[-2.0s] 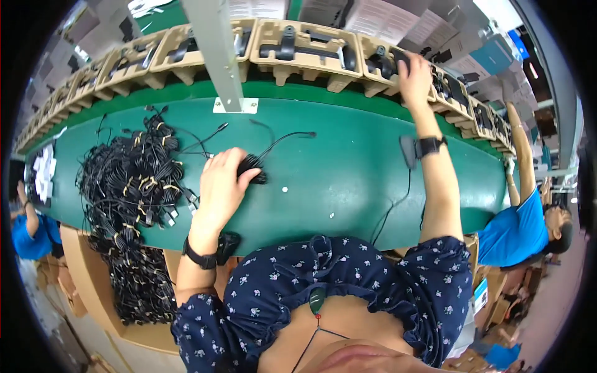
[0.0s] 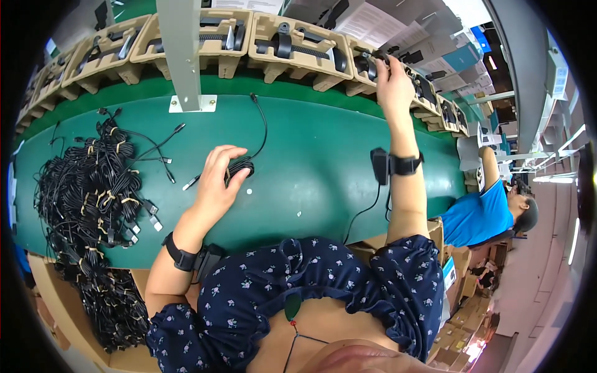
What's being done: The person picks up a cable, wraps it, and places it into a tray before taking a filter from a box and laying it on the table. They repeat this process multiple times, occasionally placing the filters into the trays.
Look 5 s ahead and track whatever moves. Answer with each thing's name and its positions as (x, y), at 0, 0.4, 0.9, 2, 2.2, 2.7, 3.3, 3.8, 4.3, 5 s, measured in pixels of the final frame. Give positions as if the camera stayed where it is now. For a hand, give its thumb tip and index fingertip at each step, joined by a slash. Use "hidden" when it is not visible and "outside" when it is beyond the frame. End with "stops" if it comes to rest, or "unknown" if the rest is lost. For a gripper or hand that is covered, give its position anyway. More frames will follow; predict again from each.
coiled black USB cable: (379, 57) (369, 52) (360, 46) hidden hidden hidden hidden hidden hidden hidden
coiled black USB cable: (239, 169) (237, 169) (237, 170) (241, 167) (237, 169) (233, 164) (232, 166) (234, 173) (244, 172) (239, 138)
black square pop filter: hidden (395, 194) (395, 194) (395, 194) (395, 194) (395, 194) (362, 131) (355, 52) (385, 70) (385, 70)
left hand: (247, 172)/(243, 153) (241, 174)/(240, 157) (239, 173)/(240, 157) (241, 170)/(242, 157) (237, 174)/(238, 157) (231, 167)/(235, 154) (230, 171)/(233, 152) (233, 186)/(232, 163) (241, 177)/(242, 165) (275, 195)/(264, 161)
right hand: (376, 63)/(383, 58) (370, 53)/(377, 52) (354, 45)/(366, 49) (373, 65)/(376, 63) (394, 87)/(397, 80) (400, 193)/(415, 189) (370, 135)/(377, 138) (364, 56)/(365, 63) (266, 153)/(256, 121) (252, 147)/(237, 127)

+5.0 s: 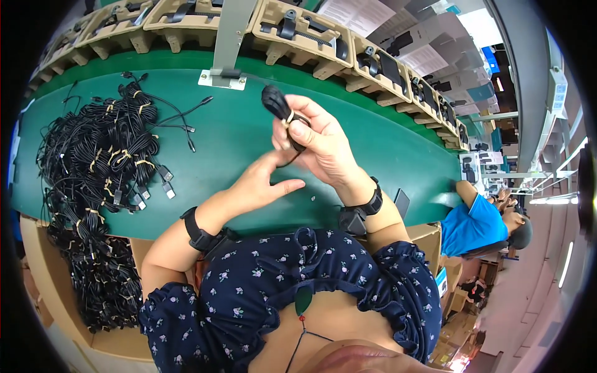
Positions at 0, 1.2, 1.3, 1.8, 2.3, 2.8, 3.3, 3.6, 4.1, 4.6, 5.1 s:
coiled black USB cable: (285, 114) (391, 62) (383, 62) (380, 55) (382, 60) hidden hidden hidden hidden hidden hidden
black square pop filter: (401, 202) (401, 202) (401, 202) (401, 202) (401, 202) (401, 202) (401, 202) (401, 202) (384, 179) (383, 87) (380, 55)
left hand: (301, 178)/(294, 144) (274, 157)/(276, 150) (272, 159)/(274, 151) (274, 160)/(275, 154) (272, 160)/(274, 154) (271, 161)/(275, 154) (264, 143)/(268, 135) (255, 150)/(258, 145) (255, 150)/(258, 143) (260, 152)/(263, 146) (271, 161)/(275, 154)
right hand: (298, 123)/(281, 104) (388, 62)/(392, 56) (384, 65)/(386, 58) (380, 53)/(389, 53) (382, 60)/(385, 60) (384, 63)/(394, 64) (398, 87)/(402, 78) (386, 175)/(400, 166) (365, 190)/(378, 181) (384, 85)/(387, 83) (385, 52)/(393, 51)

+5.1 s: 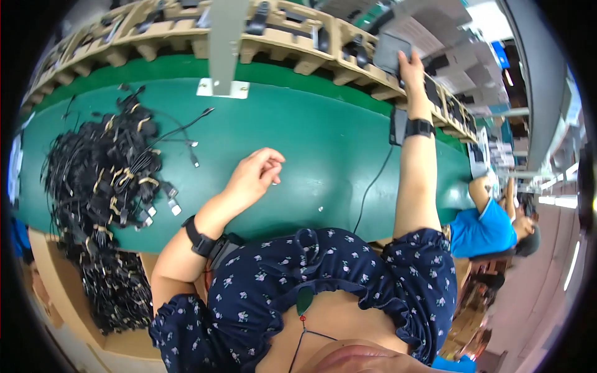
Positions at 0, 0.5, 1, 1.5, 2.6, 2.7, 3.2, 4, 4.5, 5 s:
coiled black USB cable: hidden hidden (145, 168) (251, 94) (398, 43) (397, 42) (367, 32) hidden hidden hidden
left hand: (279, 169)/(282, 162) (290, 168)/(292, 160) (299, 170)/(298, 171) (291, 150)/(294, 132) (272, 152)/(276, 140) (271, 152)/(275, 141) (265, 155)/(270, 144) (258, 158)/(261, 150) (253, 153)/(256, 145) (242, 151)/(248, 145)
right hand: (397, 51)/(406, 50) (251, 97)/(240, 85) (156, 181)/(146, 162) (257, 95)/(246, 103) (394, 49)/(402, 47) (395, 47)/(402, 47) (363, 33)/(373, 35) (363, 40)/(365, 40) (388, 72)/(399, 71) (454, 278)/(460, 274)

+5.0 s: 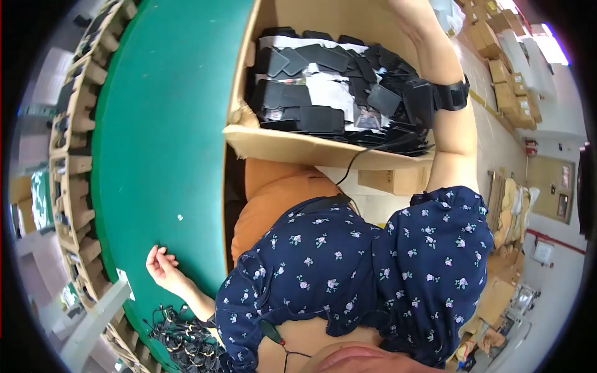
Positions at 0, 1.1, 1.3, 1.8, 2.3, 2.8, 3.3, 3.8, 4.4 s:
stack of black pop filters: hidden (388, 70) (386, 70) (353, 43) (137, 105) (136, 111) (152, 126) stops
left hand: (160, 255)/(156, 248) (154, 238)/(156, 232) (155, 238)/(156, 231) (161, 234)/(162, 225) (167, 228)/(170, 222) (168, 226)/(170, 221) (170, 225)/(167, 219) (166, 223)/(164, 220) (162, 226)/(159, 224)
right hand: outside (393, 82)/(396, 62) (394, 80)/(396, 60) (351, 44)/(359, 29) (150, 102)/(111, 74) (138, 116)/(109, 89) outside (400, 91)/(409, 79) (395, 107)/(393, 85)

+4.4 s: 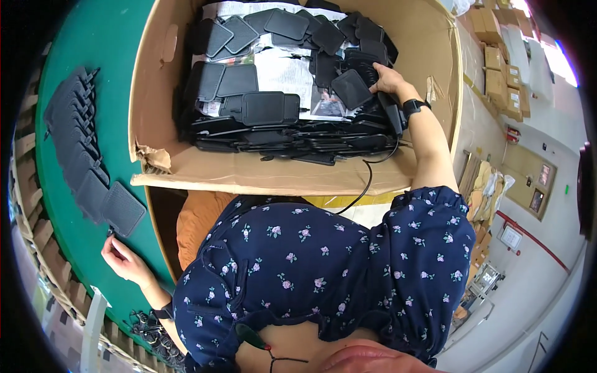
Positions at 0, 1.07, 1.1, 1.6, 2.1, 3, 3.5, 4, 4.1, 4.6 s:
stack of black pop filters: (364, 67) (115, 35) (118, 32) (101, 60) (80, 110) stops
coiled black USB cable: hidden hidden hidden hidden hidden hidden (156, 322) (130, 335) (107, 332) (100, 264)
left hand: (116, 241)/(112, 239) (123, 234)/(122, 232) (124, 233)/(123, 232) (125, 236)/(124, 236) (127, 233)/(126, 234) (119, 231)/(117, 230) (111, 229)/(106, 226) (98, 241)/(89, 242) (95, 258)/(86, 248) (99, 259)/(93, 253)
right hand: (371, 90)/(374, 64) (109, 23)/outside (113, 18)/outside (155, 44)/(106, 38) unknown

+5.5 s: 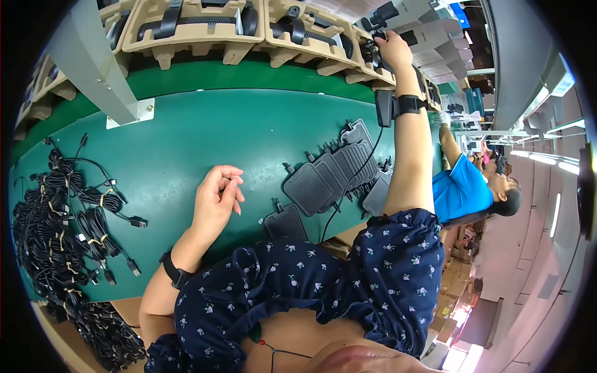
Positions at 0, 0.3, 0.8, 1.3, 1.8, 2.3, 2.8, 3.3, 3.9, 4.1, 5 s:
coiled black USB cable: (380, 37) (368, 40) hidden hidden hidden hidden hidden hidden hidden hidden hidden
black square pop filter: (308, 189) (308, 189) (308, 189) (308, 189) (308, 189) (308, 189) (305, 186) (325, 150) (376, 41) (365, 43) hidden
coiled black USB cable: (101, 199) (101, 199) (101, 199) (101, 199) (101, 199) (101, 199) (101, 199) (101, 199) (101, 199) (101, 199) (118, 167)
right hand: (377, 37)/(385, 35) (365, 42)/(372, 40) (365, 41)/(366, 39) (370, 42)/(371, 38) (371, 45)/(372, 43) (364, 60)/(368, 44) (328, 201)/(290, 180) (337, 138)/(333, 120) (377, 48)/(386, 51) (363, 46)/(379, 48) (138, 164)/(125, 143)

